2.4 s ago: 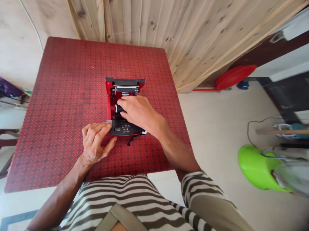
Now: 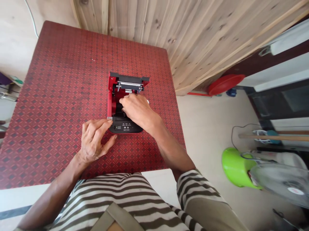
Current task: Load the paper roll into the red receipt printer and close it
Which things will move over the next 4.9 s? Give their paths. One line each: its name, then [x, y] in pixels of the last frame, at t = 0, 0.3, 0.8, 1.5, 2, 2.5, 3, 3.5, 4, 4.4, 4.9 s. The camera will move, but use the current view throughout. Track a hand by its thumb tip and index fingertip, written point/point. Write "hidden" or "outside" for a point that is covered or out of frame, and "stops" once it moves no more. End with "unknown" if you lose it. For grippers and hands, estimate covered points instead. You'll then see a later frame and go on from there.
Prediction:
red receipt printer with black lid: [126, 103] [126, 103] [126, 103] [129, 110] [129, 110] [130, 110] [130, 110] [128, 107] [127, 104] stops
black paper roll with white ends: [124, 108] [124, 108] [126, 108] [126, 108] [126, 108] [126, 108] [126, 108] [126, 108] [126, 108] [124, 110] [161, 118]
left hand: [114, 134]/[112, 121] [114, 133]/[113, 122] [120, 128]/[121, 109] [125, 121]/[130, 96] [127, 141]/[134, 111] [110, 133]/[112, 109] [116, 138]/[116, 122] [119, 140]/[116, 119] [116, 140]/[112, 122] [115, 137]/[113, 122] [116, 135]/[113, 121]
right hand: [126, 104]/[122, 107] [132, 116]/[117, 116] [131, 116]/[127, 119] [133, 128]/[125, 127] [151, 123]/[146, 120] [150, 125]/[147, 124] [146, 124]/[143, 124] [147, 125]/[144, 124] [129, 104]/[124, 105] [122, 105]/[120, 106] [154, 123]/[157, 116]

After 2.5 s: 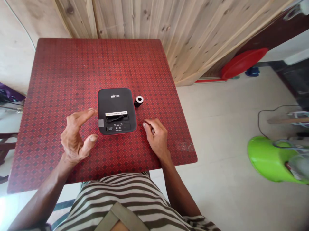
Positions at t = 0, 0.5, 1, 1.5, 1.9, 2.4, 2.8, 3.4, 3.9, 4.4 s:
red receipt printer with black lid: [117, 112] [117, 112] [116, 108] [115, 106] stops
black paper roll with white ends: [139, 101] [139, 101] [139, 101] [139, 101] [139, 101] [139, 101] [139, 101] [138, 102] [121, 108] [117, 111]
black paper roll with white ends: [115, 110] [115, 110] [115, 110] [115, 110] [115, 111] [149, 115] [139, 127] stops
left hand: [97, 137]/[96, 113] [108, 140]/[103, 125] [111, 142]/[104, 122] [109, 142]/[100, 126] [109, 139]/[101, 125] [109, 138]/[102, 124] stops
right hand: [145, 123]/[142, 122] [143, 123]/[140, 123] [143, 123]/[140, 123] [118, 106]/[114, 107] [113, 107]/[113, 108] [146, 121]/[148, 113] [137, 132]/[136, 125] [137, 107]/[137, 99] [127, 113]/[119, 108] [118, 104]/[115, 109]

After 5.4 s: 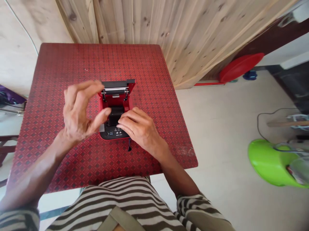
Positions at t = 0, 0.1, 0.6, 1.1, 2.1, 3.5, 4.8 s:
black paper roll with white ends: [116, 114] [116, 114] [116, 114] [116, 114] [116, 114] [116, 114] [145, 92]
left hand: [110, 111]/[103, 84] [115, 97]/[106, 71] [115, 130]/[119, 110] [124, 148]/[122, 114] [110, 143]/[103, 129] [114, 142]/[106, 128] [110, 140]/[102, 127]
right hand: [118, 124]/[119, 126] [120, 124]/[121, 127] [119, 133]/[121, 129] [122, 132]/[122, 127] [140, 110]/[138, 112] [141, 111]/[139, 112] [137, 101]/[140, 93]

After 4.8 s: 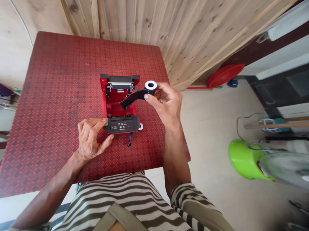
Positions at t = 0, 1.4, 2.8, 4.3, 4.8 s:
black paper roll with white ends: [150, 89] [139, 100] stops
black paper roll with white ends: [140, 127] [145, 129] [119, 110] hidden hidden
left hand: [113, 135]/[107, 121] [113, 135]/[108, 121] [113, 135]/[107, 121] [123, 137]/[126, 105] [124, 140]/[129, 112]
right hand: [142, 97]/[144, 90] [144, 134]/[143, 131] [120, 105]/[116, 108] [124, 124]/[119, 123] [136, 122]/[129, 118]

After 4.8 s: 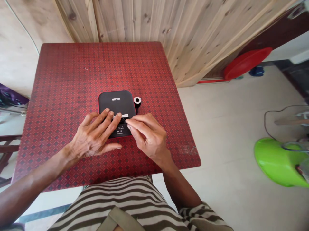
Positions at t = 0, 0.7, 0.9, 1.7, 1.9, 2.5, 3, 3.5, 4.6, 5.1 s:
black paper roll with white ends: [137, 103] [137, 103] [137, 103] [137, 103] [137, 103] [137, 103] [137, 103] [137, 103] [116, 111] [118, 114]
black paper roll with white ends: hidden hidden hidden [115, 113] [115, 113] [115, 110] [142, 135] [137, 136] stops
left hand: [121, 144]/[123, 116] [110, 143]/[105, 129] [110, 144]/[103, 129] [112, 146]/[102, 127] [112, 145]/[101, 129] [111, 145]/[100, 129] [111, 141]/[102, 127] stops
right hand: [131, 126]/[123, 123] [141, 129]/[144, 138] [142, 129]/[146, 139] [144, 119]/[144, 127] [120, 112]/[119, 113] [118, 111]/[114, 108] [140, 139]/[140, 133] [145, 135]/[146, 129] [119, 111]/[115, 114] [119, 108]/[115, 113]

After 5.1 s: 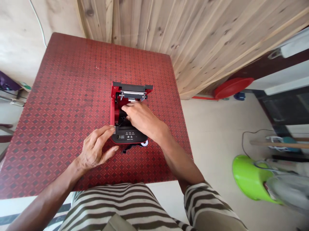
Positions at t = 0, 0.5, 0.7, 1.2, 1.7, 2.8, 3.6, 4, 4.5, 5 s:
black paper roll with white ends: [126, 117] [126, 117] [127, 117] [127, 117] [127, 117] [127, 117] [127, 117] [127, 117] [126, 115] [146, 112]
left hand: [116, 144]/[114, 129] [114, 144]/[114, 128] [116, 129]/[116, 108] [131, 124]/[132, 103] [133, 152]/[138, 122] [116, 146]/[119, 133] [118, 145]/[116, 128] [119, 147]/[117, 131] [117, 147]/[116, 134] [118, 147]/[115, 133]
right hand: [129, 111]/[123, 115] [129, 128]/[123, 127] [129, 126]/[127, 128] [128, 138]/[129, 132] [143, 136]/[143, 128] [151, 122]/[148, 121] [151, 122]/[147, 121] [155, 120]/[151, 119] [125, 112]/[122, 113] [142, 118]/[142, 110]

